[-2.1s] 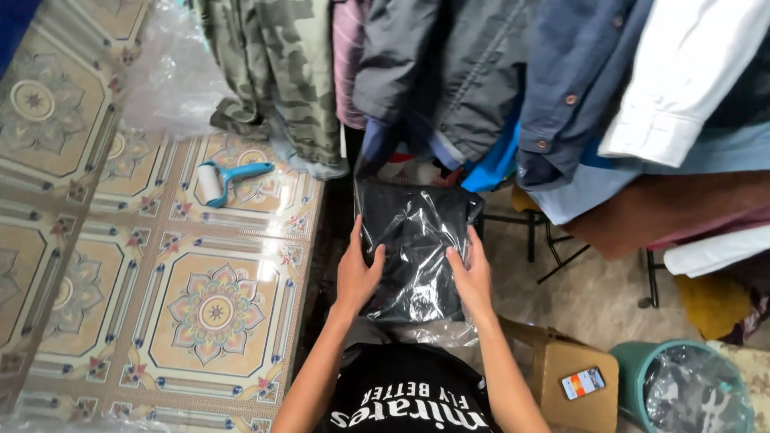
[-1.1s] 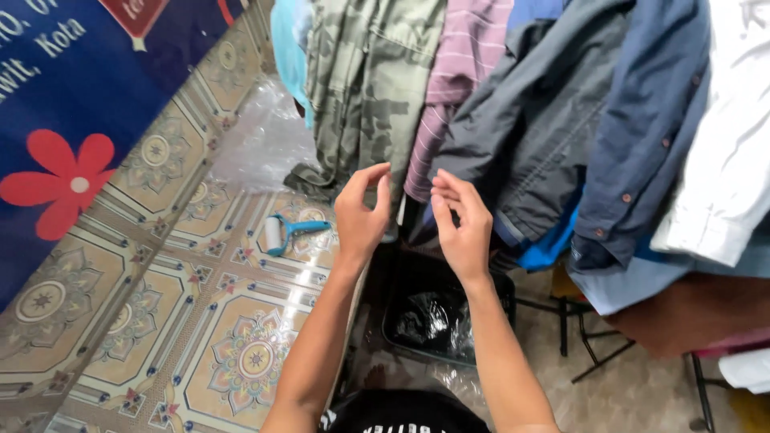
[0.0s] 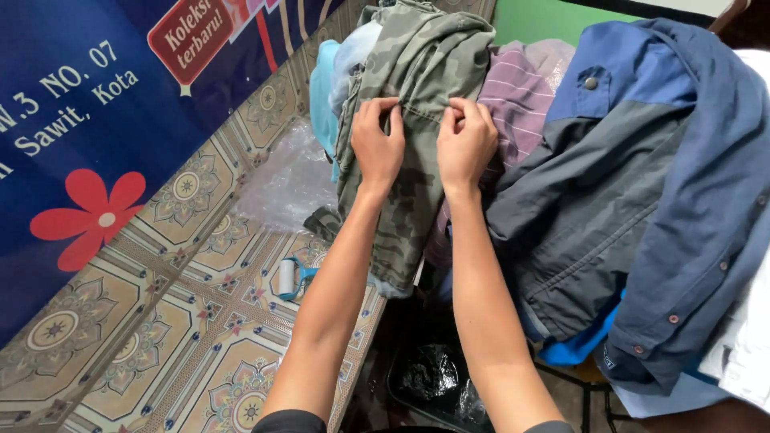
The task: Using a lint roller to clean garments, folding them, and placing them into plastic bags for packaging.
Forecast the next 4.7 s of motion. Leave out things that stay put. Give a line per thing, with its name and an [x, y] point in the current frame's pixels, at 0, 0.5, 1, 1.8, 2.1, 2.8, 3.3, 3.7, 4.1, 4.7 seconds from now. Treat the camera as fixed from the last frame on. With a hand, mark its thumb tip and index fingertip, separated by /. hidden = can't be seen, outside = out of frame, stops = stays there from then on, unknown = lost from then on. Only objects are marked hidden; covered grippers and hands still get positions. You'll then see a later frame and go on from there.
green camouflage cargo pants: [415, 120] [390, 115] [393, 122] [278, 266] [240, 295] outside outside [220, 417] stops
light blue washed jeans: [353, 63] [353, 63] [353, 63] [358, 245] [360, 289] [307, 306] [307, 306] [303, 293] [307, 295] [343, 280]
left hand: [393, 107]/[398, 102] [337, 70]/[380, 55] [406, 171]/[412, 158] [262, 268]/[248, 260] [202, 335]/[181, 331] outside [258, 425]/[212, 406] [266, 406]/[247, 390] [277, 340]/[259, 316] [335, 283]/[336, 267]
right hand: [449, 108]/[451, 102] [424, 115]/[415, 120] [440, 140]/[447, 118] [306, 357]/[308, 261] [321, 327]/[321, 292] [294, 407]/[262, 353] [286, 367]/[254, 349] [287, 327]/[273, 295] [320, 317]/[315, 286] [320, 301]/[342, 252]

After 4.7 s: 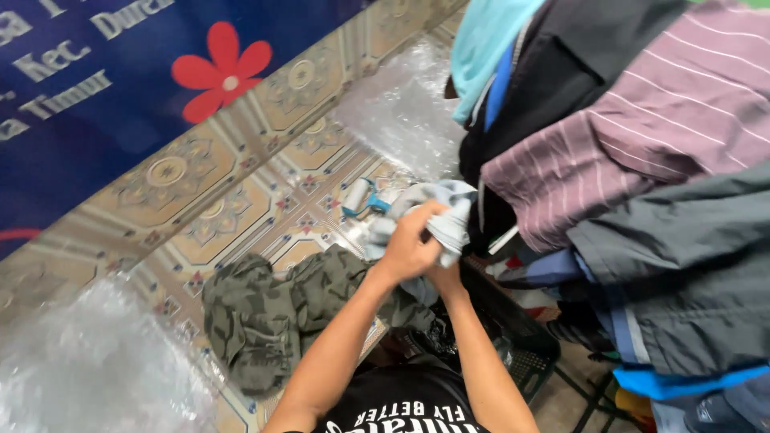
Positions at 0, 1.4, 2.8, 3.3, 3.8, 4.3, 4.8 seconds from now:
green camouflage cargo pants: [295, 310] [312, 283] [258, 287] [255, 304] [244, 305] [243, 318] [249, 317]
light blue washed jeans: [431, 226] [495, 208] stops
left hand: [446, 231]/[455, 217] [308, 293]/[292, 277] [241, 317]/[225, 319] [292, 327]/[248, 314] [199, 337]/[195, 335] [242, 324]/[221, 313] [209, 338]/[174, 353]
right hand: [410, 240]/[447, 200] [372, 308]/[361, 254] [330, 235]/[328, 217] [323, 250]/[314, 237] [329, 217]/[313, 199] [303, 257]/[281, 232] [268, 285]/[242, 290]

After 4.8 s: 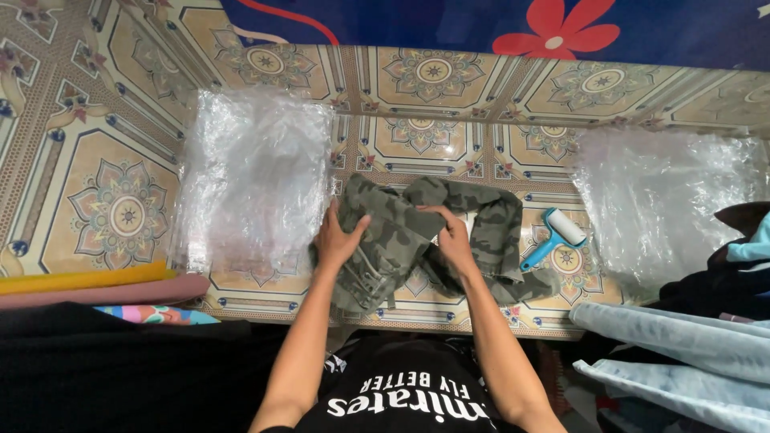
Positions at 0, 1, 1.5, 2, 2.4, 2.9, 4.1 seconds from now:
green camouflage cargo pants: [409, 235] [414, 214] [412, 220] [395, 222] [392, 248] [396, 238] [396, 228]
left hand: [368, 219]/[335, 203] [297, 179]/[301, 182] [407, 263]/[395, 212] [363, 202]/[375, 202] [384, 219]/[388, 207] [358, 207]/[376, 178] [367, 203]/[369, 197]
right hand: [436, 224]/[419, 210] [462, 227]/[460, 206] [461, 216]/[461, 179] [424, 233]/[422, 213] [432, 241]/[441, 231] [469, 195]/[460, 189] [508, 223]/[498, 212]

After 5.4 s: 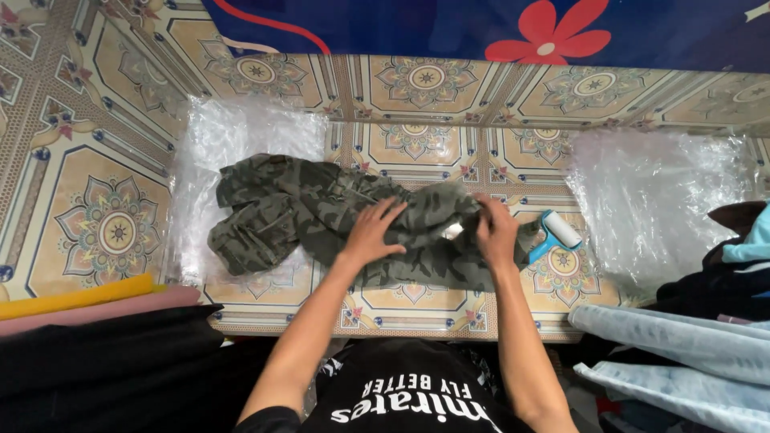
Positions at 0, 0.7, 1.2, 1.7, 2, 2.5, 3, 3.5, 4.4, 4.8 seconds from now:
green camouflage cargo pants: [367, 223] [379, 222] [368, 210] [363, 210] [357, 211] [357, 208] [360, 210] [361, 217] stops
blue-handled lint roller: [556, 236] [556, 236] [556, 236] [556, 236] [556, 236] [556, 236] [556, 236] [557, 235] [536, 240] [532, 187]
left hand: [404, 252]/[407, 203] [344, 162]/[361, 146] [380, 229]/[381, 220] [380, 254]/[377, 251] [379, 236]/[383, 220] [370, 236]/[357, 208] [396, 233]/[388, 227] [421, 255]/[427, 232] [421, 264]/[425, 243] [419, 244]/[424, 224]
right hand: [483, 209]/[474, 200] [480, 230]/[489, 209] [489, 237]/[495, 217] [458, 281]/[456, 280] [469, 220]/[465, 196] [455, 242]/[458, 223] [513, 211]/[515, 199] [525, 257]/[559, 252] [547, 256]/[548, 241] [542, 212]/[546, 196]

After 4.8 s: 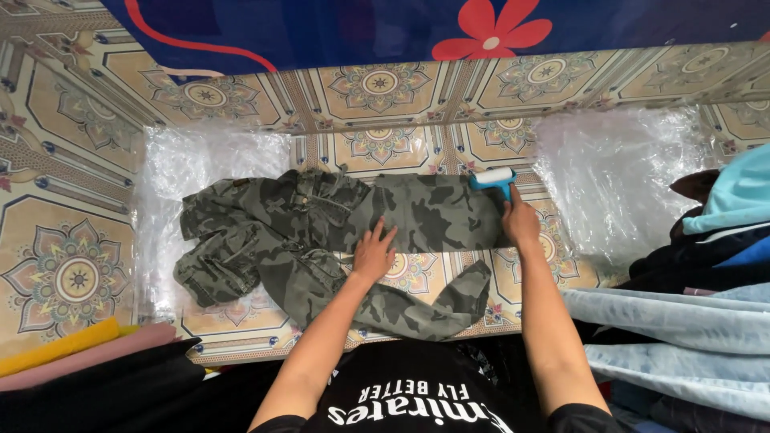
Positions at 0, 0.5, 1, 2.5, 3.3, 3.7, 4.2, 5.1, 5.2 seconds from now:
blue-handled lint roller: [494, 182] [502, 182] [501, 191] [445, 181] [453, 201] [439, 227] [443, 228] [393, 245] [397, 245]
left hand: [392, 251]/[395, 230] [391, 253]/[394, 235] [387, 255]/[395, 235] [386, 257]/[394, 236] [371, 260]/[381, 240] [362, 256]/[359, 232] [361, 254]/[357, 230] [342, 262]/[341, 240] [340, 259]/[341, 241]
right hand: [507, 205]/[511, 189] [507, 204]/[515, 188] [513, 209]/[515, 194] [452, 196]/[454, 184] [475, 245]/[474, 211] [462, 245]/[454, 221] [462, 223]/[454, 219] [417, 247]/[405, 237] [416, 247]/[406, 236]

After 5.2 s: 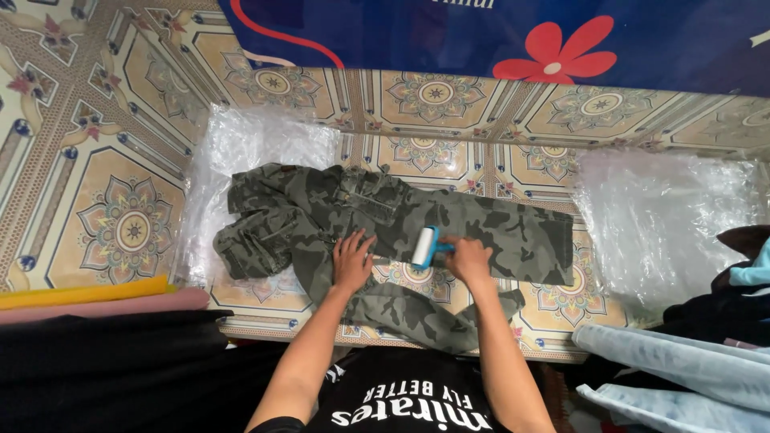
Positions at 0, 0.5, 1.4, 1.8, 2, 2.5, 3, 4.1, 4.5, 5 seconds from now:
green camouflage cargo pants: [363, 229] [363, 229] [363, 229] [363, 229] [363, 229] [363, 229] [363, 229] [360, 224] [390, 243] [385, 246]
blue-handled lint roller: [430, 248] [474, 248] [434, 217] [419, 243] [421, 233] [447, 242] [385, 225] [405, 220] [455, 261] [409, 225]
left hand: [370, 254]/[374, 237] [377, 249]/[380, 248] [396, 255]/[390, 231] [388, 258]/[378, 234] [375, 261]/[366, 239] [339, 274]/[341, 267] [342, 245]/[341, 235] [328, 226]/[329, 211] [367, 261]/[369, 253] [306, 192]/[285, 194]
right hand: [447, 254]/[438, 241] [499, 264]/[493, 248] [442, 232]/[441, 219] [425, 248]/[431, 241] [432, 255]/[430, 236] [473, 253]/[468, 237] [414, 240]/[399, 219] [437, 239]/[439, 223] [480, 273]/[479, 258] [433, 237]/[432, 223]

